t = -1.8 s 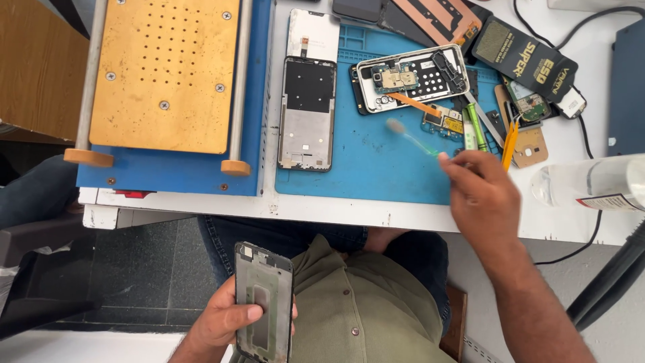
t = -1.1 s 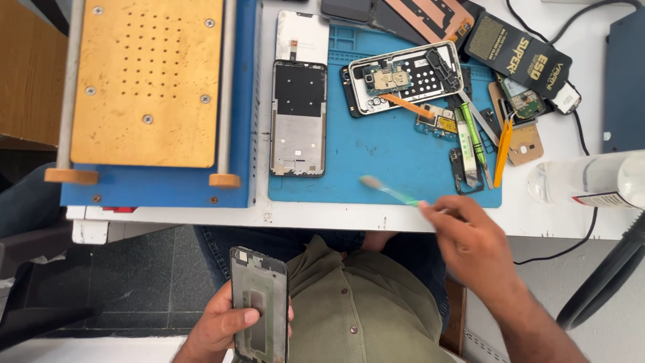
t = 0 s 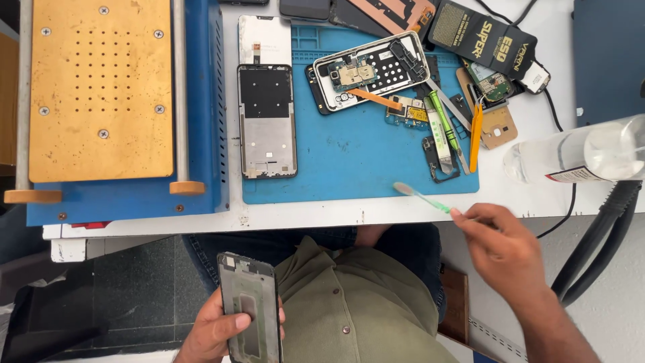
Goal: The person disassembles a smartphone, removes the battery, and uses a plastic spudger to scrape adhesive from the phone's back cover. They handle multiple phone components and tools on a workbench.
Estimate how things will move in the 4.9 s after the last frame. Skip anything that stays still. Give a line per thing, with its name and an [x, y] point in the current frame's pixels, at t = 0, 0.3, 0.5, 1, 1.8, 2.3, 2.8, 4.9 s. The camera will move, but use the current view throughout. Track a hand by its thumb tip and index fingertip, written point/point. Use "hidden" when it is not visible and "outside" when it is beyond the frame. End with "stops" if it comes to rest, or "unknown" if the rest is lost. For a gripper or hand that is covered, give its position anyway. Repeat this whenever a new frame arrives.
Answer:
grey phone frame: [251, 311] [252, 310] [254, 309] [251, 306] [315, 235] [448, 159] [413, 155] [360, 164]
green toothbrush: [443, 208] [456, 208] [444, 196] [468, 159] [478, 111] stops
left hand: [245, 313]/[266, 285] [247, 312]/[267, 284] [249, 313]/[270, 285] [245, 308]/[267, 280] [309, 267]/[312, 215] [379, 284]/[401, 250] [366, 299]/[368, 281] unknown
right hand: [474, 224]/[462, 210] [478, 226]/[466, 211] [463, 210]/[456, 199] [485, 183]/[478, 168] [379, 233]/[396, 174] [448, 197]/[434, 137] [417, 199]/[401, 136] outside

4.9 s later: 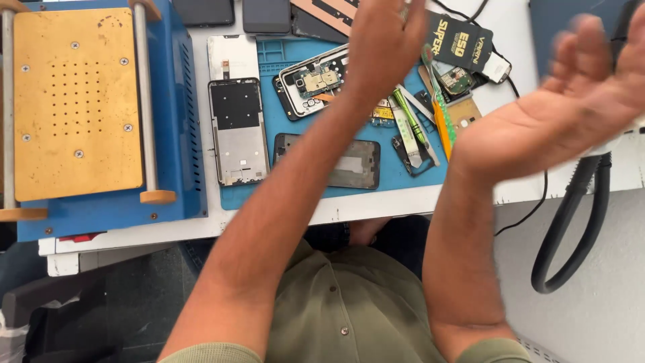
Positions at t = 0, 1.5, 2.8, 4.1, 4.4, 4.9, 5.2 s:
yellow tweezers: [427, 129] [427, 129] [427, 129] [427, 129] [434, 112] [435, 142] [477, 181]
right hand: [581, 69]/[569, 29] [371, 248]/[360, 233] [439, 101]/[438, 97] [486, 112]/[474, 100] [440, 120]/[449, 111] [451, 131]/[469, 108] [487, 164]/[483, 141]

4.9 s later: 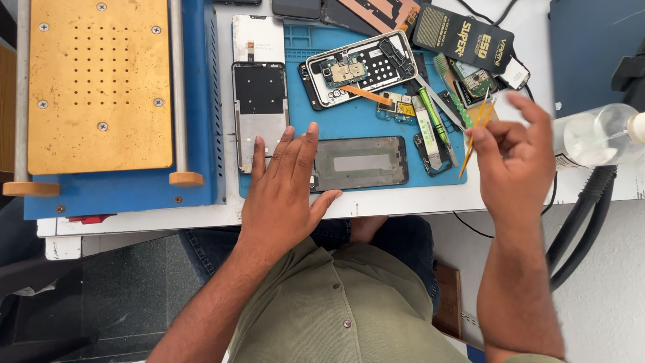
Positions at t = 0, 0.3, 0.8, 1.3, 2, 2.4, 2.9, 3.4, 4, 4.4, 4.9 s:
yellow tweezers: [474, 141] [516, 183] [446, 167] [442, 163] [444, 156] [438, 159] [434, 158] [433, 158] [428, 167] [406, 168] [389, 166]
left hand: [340, 195]/[310, 131] [338, 195]/[313, 133] [359, 224]/[367, 185] [370, 232]/[366, 175] [363, 204]/[372, 168] [364, 199]/[373, 164] [363, 199]/[373, 166] [364, 199]/[373, 166] [365, 199]/[374, 167] [363, 201]/[371, 167] [360, 199]/[367, 167]
right hand: [478, 133]/[497, 111] [513, 168]/[509, 145] [417, 156]/[426, 141] [417, 153]/[428, 147] [423, 148]/[438, 138] [416, 152]/[422, 143] [412, 153]/[417, 143] [409, 153]/[413, 144] [403, 156]/[405, 145] [386, 159]/[386, 148] [373, 164]/[371, 149]

